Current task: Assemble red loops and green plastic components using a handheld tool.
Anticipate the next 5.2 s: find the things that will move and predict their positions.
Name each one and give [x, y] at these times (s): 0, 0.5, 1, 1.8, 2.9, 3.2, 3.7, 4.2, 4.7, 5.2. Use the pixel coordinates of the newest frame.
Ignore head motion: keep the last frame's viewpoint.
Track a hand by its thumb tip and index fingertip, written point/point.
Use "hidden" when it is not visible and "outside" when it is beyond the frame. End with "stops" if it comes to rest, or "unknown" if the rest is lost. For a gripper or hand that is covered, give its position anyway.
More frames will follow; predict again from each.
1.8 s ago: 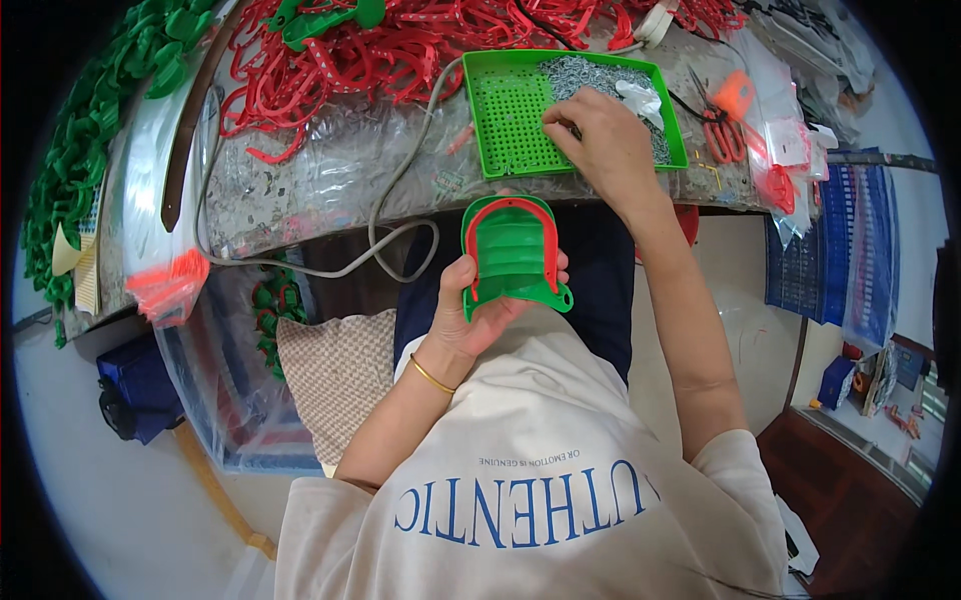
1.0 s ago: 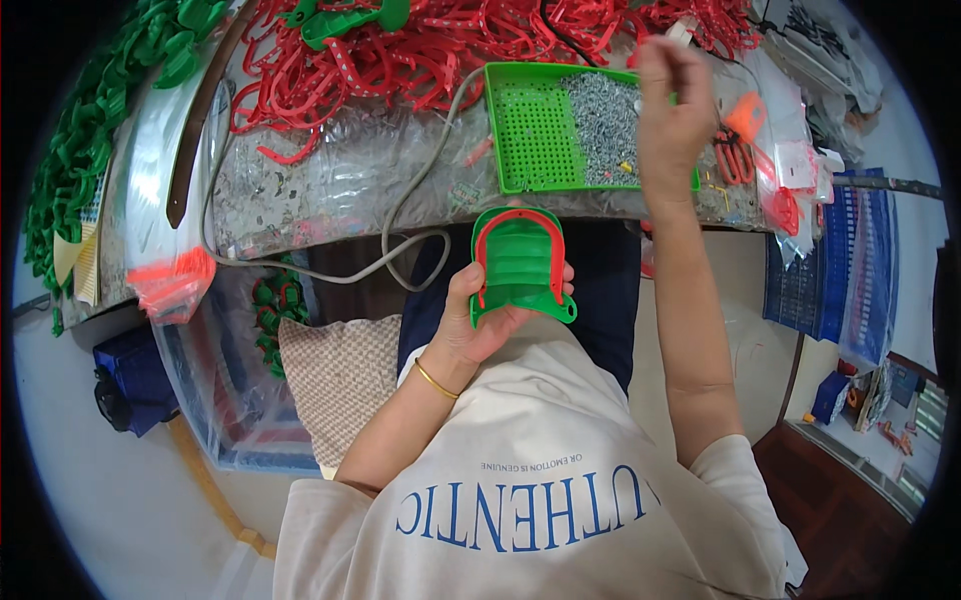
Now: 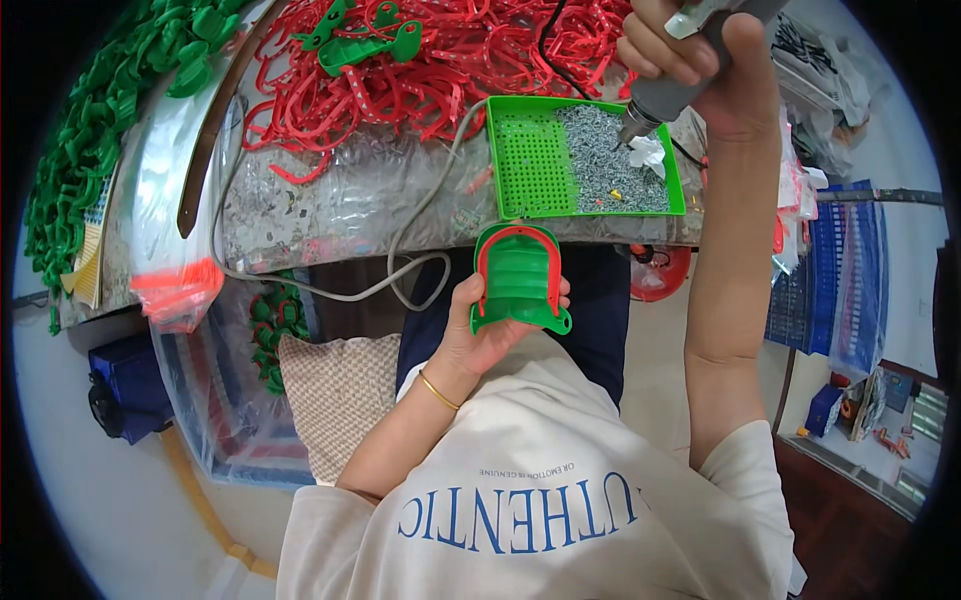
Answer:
green plastic jaw with red loop: [520, 277] [488, 266] [479, 246] [479, 246] [495, 257] [501, 259] [501, 258] [499, 264] [501, 268] [467, 244]
gray electric screwdriver: [694, 60] [671, 54] [615, 54] [604, 58] [615, 107] [607, 117] [604, 113] [608, 127] [631, 122] [610, 56]
left hand: [475, 269]/[546, 255] [431, 259]/[512, 238] [430, 241]/[493, 191] [430, 240]/[488, 192] [445, 249]/[519, 229] [450, 249]/[526, 230] [450, 249]/[525, 231] [437, 246]/[523, 231] [444, 243]/[523, 234] [405, 234]/[481, 200]
right hand: [817, 81]/[769, 21] outside [546, 50]/[556, 46] [536, 57]/[545, 53] [523, 94]/[529, 72] [553, 122]/[556, 86] [555, 128]/[554, 95] [509, 120]/[522, 93] [513, 129]/[526, 104] [577, 46]/[579, 32]

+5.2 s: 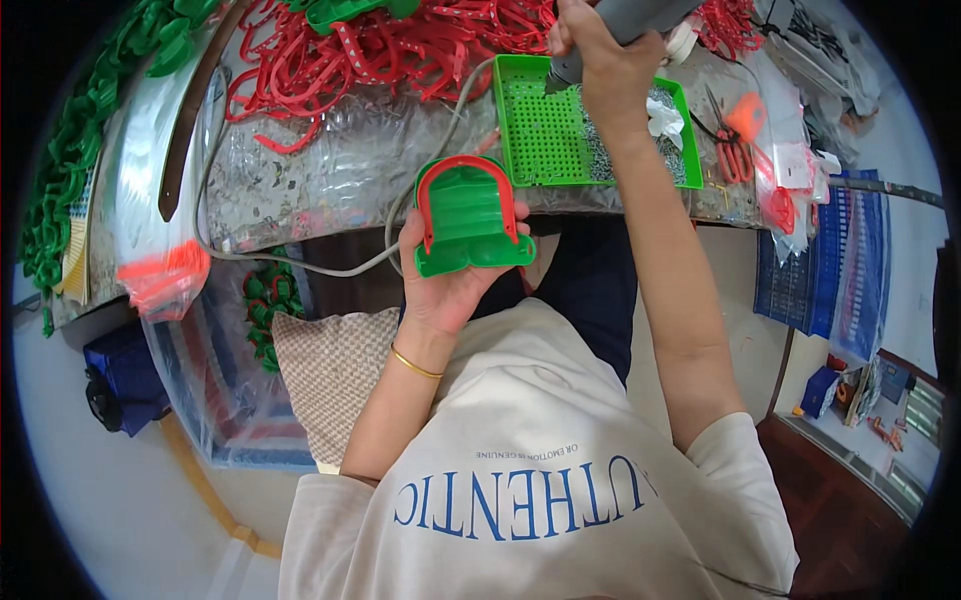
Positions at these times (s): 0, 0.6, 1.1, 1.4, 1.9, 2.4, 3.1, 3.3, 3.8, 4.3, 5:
gray electric screwdriver: [631, 18] [578, 22] [562, 55] [671, 92] [660, 120] [666, 133] [603, 16] [583, 21] [569, 32] [635, 32] [576, 107]
left hand: [401, 206]/[483, 168] [409, 198]/[485, 163] [406, 198]/[489, 159] [391, 196]/[479, 161] [413, 205]/[484, 167] [402, 197]/[481, 164] [397, 190]/[486, 155] [391, 193]/[479, 158] [393, 191]/[483, 160] [398, 187]/[490, 158] [420, 194]/[494, 173]
right hand: [595, 4]/outside [524, 5]/[535, 1] outside [581, 66]/[581, 39] [547, 113]/[556, 79] [551, 123]/[564, 90] outside [527, 8]/[532, 3] [508, 21]/[509, 30] outside [437, 115]/[449, 81]

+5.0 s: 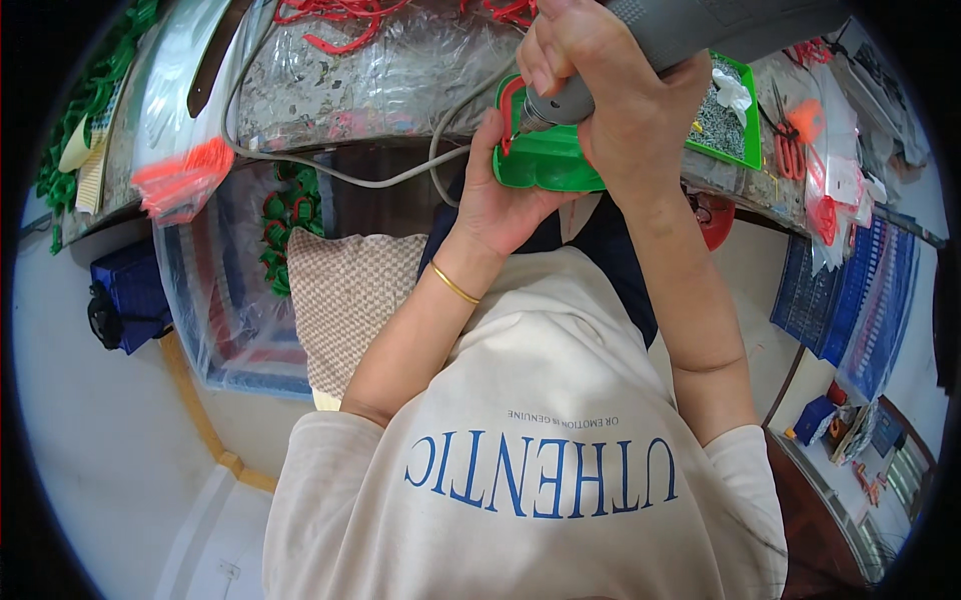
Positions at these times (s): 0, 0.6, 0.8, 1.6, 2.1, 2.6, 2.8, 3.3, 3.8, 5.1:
green plastic jaw with red loop: [541, 147] [543, 155] [543, 165] [268, 275] hidden hidden hidden hidden hidden hidden
gray electric screwdriver: [683, 30] [676, 47] [667, 44] hidden hidden hidden hidden hidden hidden hidden
green plastic jaw piece: hidden hidden hidden outside outside outside hidden [570, 45] [493, 104] [413, 105]
green plastic jaw piece: outside outside outside outside outside outside outside outside outside [417, 1]
left hand: [481, 103]/[559, 102] [489, 108]/[553, 104] [489, 111]/[553, 112] [231, 288]/[264, 247] [287, 79]/[275, 51] outside outside [454, 66]/[468, 11] [393, 100]/[488, 62] [349, 110]/[423, 70]
right hand: outside [536, 21]/[559, 1] [528, 30]/[541, 7] unknown

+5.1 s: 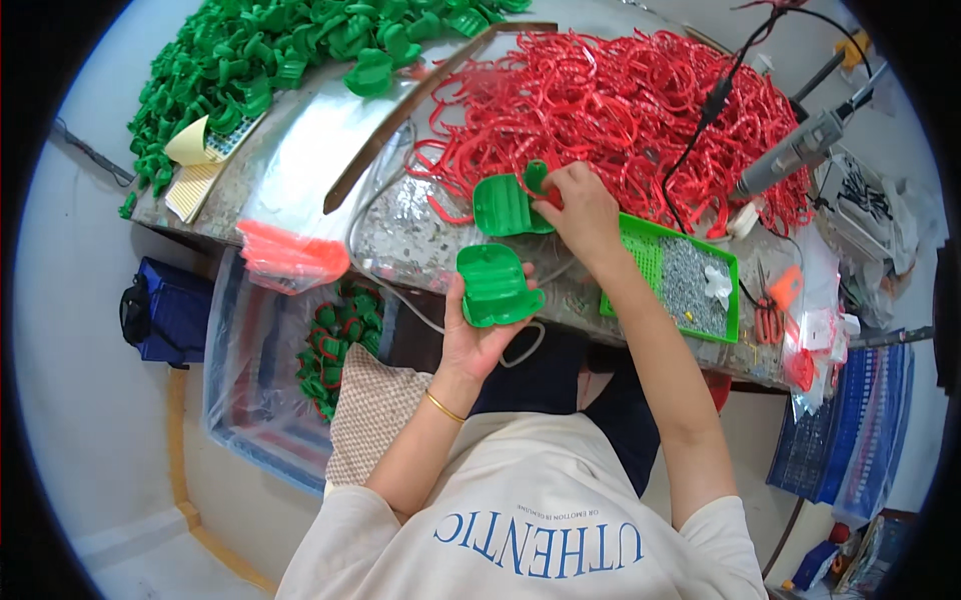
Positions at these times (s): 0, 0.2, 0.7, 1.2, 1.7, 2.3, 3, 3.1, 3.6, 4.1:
green plastic jaw piece: [495, 285] [489, 289] [504, 294] [553, 325] [572, 321] [580, 313] [588, 313] [589, 313] [592, 318] [590, 321]
green plastic jaw piece: [510, 204] [514, 214] [518, 231] stops
red loop with white teeth: hidden hidden [623, 202] [565, 303] [597, 298] [578, 288] [603, 301] [605, 301] [594, 303] [593, 305]
left hand: [450, 274]/[502, 257] [447, 279]/[496, 259] [463, 288]/[508, 263] [513, 292]/[570, 277] [524, 281]/[596, 276] [542, 294]/[582, 278] [564, 314]/[572, 266] [567, 315]/[576, 266] [583, 328]/[574, 268] [589, 335]/[576, 271]
right hand: [540, 199]/[549, 184] [550, 182]/[556, 171] [607, 226]/[621, 190] [572, 302]/[568, 278] [608, 260]/[603, 245] [606, 283]/[606, 271] [615, 290]/[614, 281] [616, 290]/[614, 280] [613, 291]/[612, 285] [613, 298]/[613, 290]

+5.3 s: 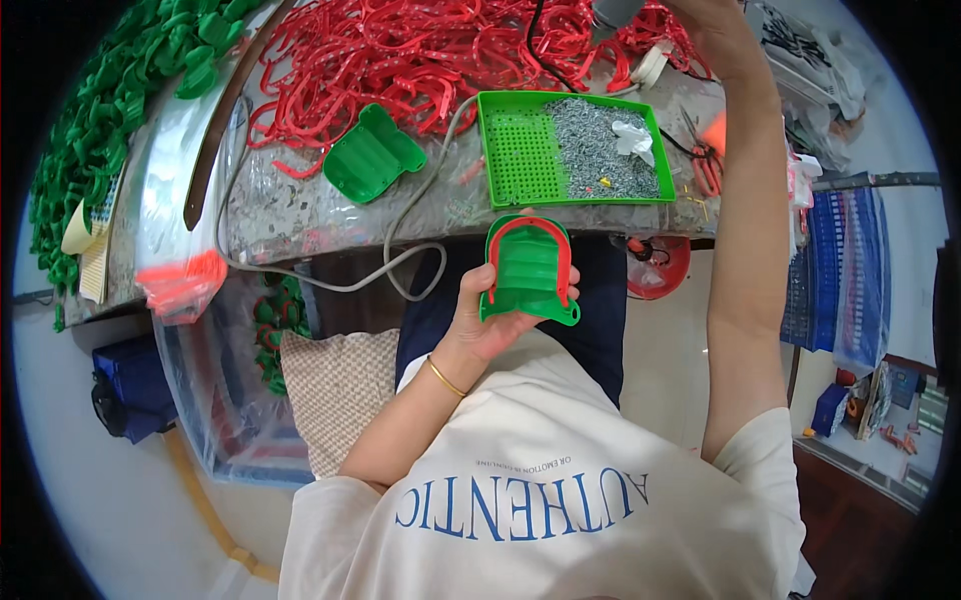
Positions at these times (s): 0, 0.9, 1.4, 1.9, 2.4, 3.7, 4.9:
gray electric screwdriver: [619, 13] [601, 51] [595, 56] [594, 55] [622, 113] [652, 157] [582, 52]
green plastic jaw piece: [529, 270] [529, 270] [528, 268] [525, 268] [515, 263] [524, 277] [494, 263]
red loop with white teeth: [530, 249] [530, 249] [529, 247] [525, 248] [515, 240] [524, 254] [492, 240]
left hand: [488, 265]/[535, 216] [490, 263]/[539, 223] [488, 261]/[537, 222] [483, 258]/[534, 221] [470, 254]/[535, 230] [480, 264]/[548, 247] [438, 254]/[517, 231]
right hand: outside [554, 34]/[561, 31] [545, 46]/[553, 50] [541, 52]/[549, 56] [602, 49]/[604, 42] [566, 142]/[577, 117] [544, 44]/[545, 44]

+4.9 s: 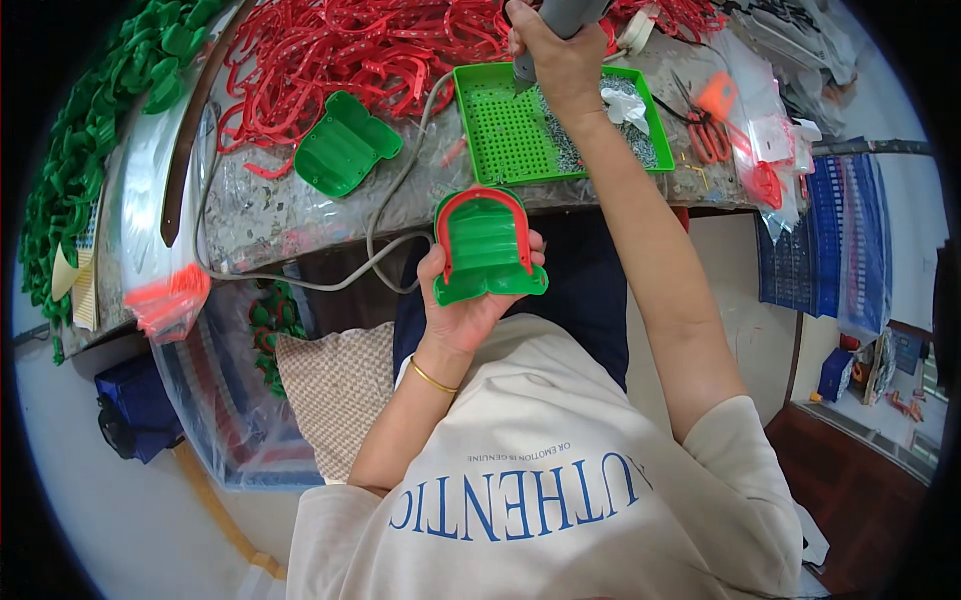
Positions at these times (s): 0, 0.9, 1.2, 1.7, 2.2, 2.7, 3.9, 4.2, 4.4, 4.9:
gray electric screwdriver: [568, 16] [591, 22] [629, 87] [648, 145] [648, 158] [669, 26] [553, 32] [547, 46] [567, 60] [547, 143]
green plastic jaw piece: [486, 246] [483, 243] [474, 233] [479, 241] [481, 233] [466, 238] [450, 227] [453, 227] [463, 225] [483, 242]
red loop with white teeth: [483, 222] [480, 218] [467, 209] [473, 215] [475, 205] [459, 210] [445, 202] [447, 202] [455, 200] [446, 209]
left hand: [426, 241]/[510, 211] [421, 239]/[501, 204] [418, 231]/[484, 186] [421, 239]/[488, 200] [420, 231]/[482, 190] [408, 237]/[480, 195] [385, 221]/[457, 178] [388, 221]/[461, 179] [396, 219]/[472, 183] [420, 224]/[485, 196]
right hand: [525, 10]/[526, 10] outside [550, 51]/[551, 33] [549, 134]/[555, 106] [545, 150]/[553, 130] outside [512, 11]/[524, 10] outside [510, 12]/[514, 4] [432, 143]/[441, 118]

